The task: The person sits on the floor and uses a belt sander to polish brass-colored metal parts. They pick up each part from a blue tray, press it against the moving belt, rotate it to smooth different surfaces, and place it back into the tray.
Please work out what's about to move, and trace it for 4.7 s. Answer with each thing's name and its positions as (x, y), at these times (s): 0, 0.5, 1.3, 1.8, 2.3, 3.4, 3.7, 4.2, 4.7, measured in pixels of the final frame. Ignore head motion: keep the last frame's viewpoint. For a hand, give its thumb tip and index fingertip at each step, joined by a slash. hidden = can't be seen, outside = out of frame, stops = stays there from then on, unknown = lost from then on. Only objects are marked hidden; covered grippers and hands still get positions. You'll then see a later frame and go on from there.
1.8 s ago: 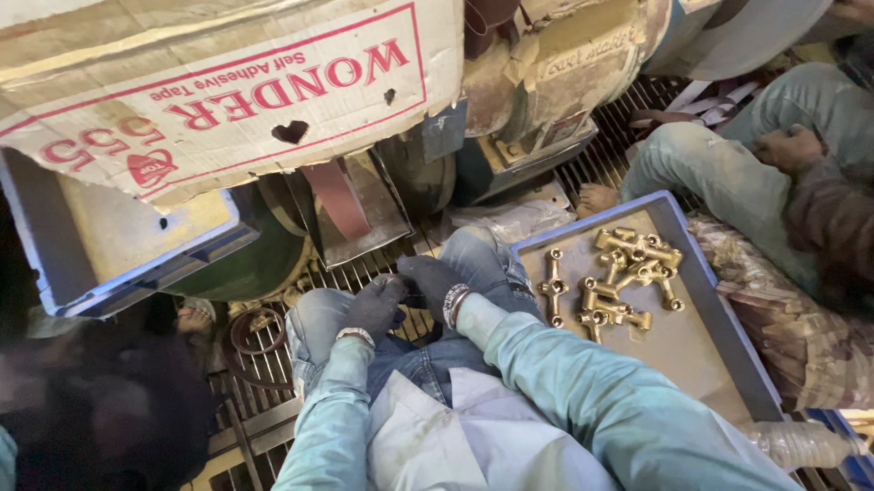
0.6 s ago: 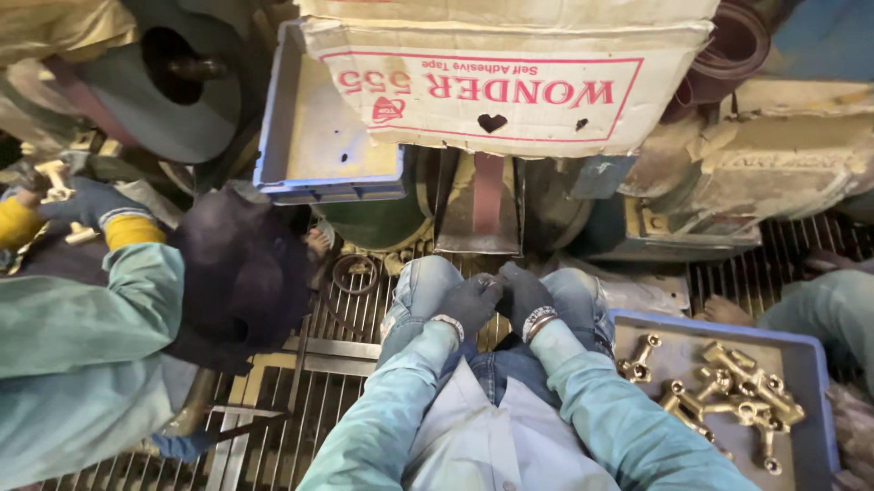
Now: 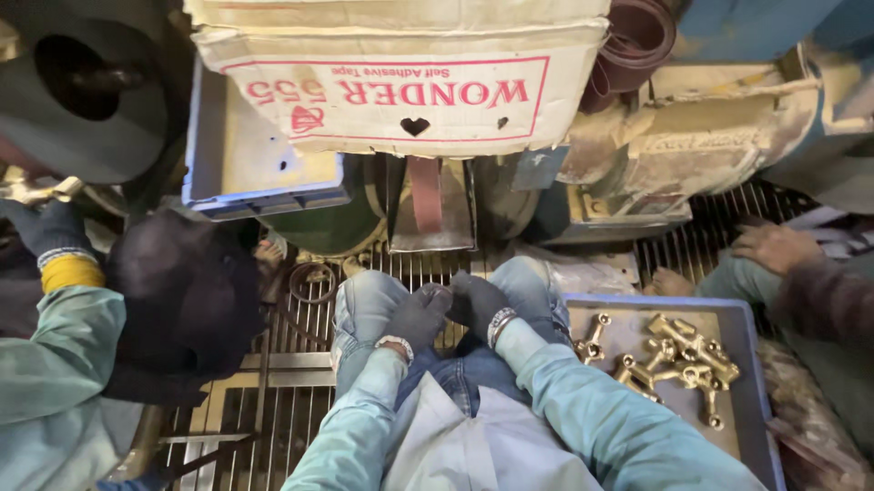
left hand: (448, 292)/(450, 297) (432, 284)/(439, 291) (407, 276)/(417, 277) (415, 278)/(423, 280) (430, 288)/(437, 292) stops
right hand: (463, 274)/(456, 282) (450, 305)/(454, 301) (444, 287)/(441, 288) (448, 276)/(443, 278) (447, 282)/(440, 290) stops

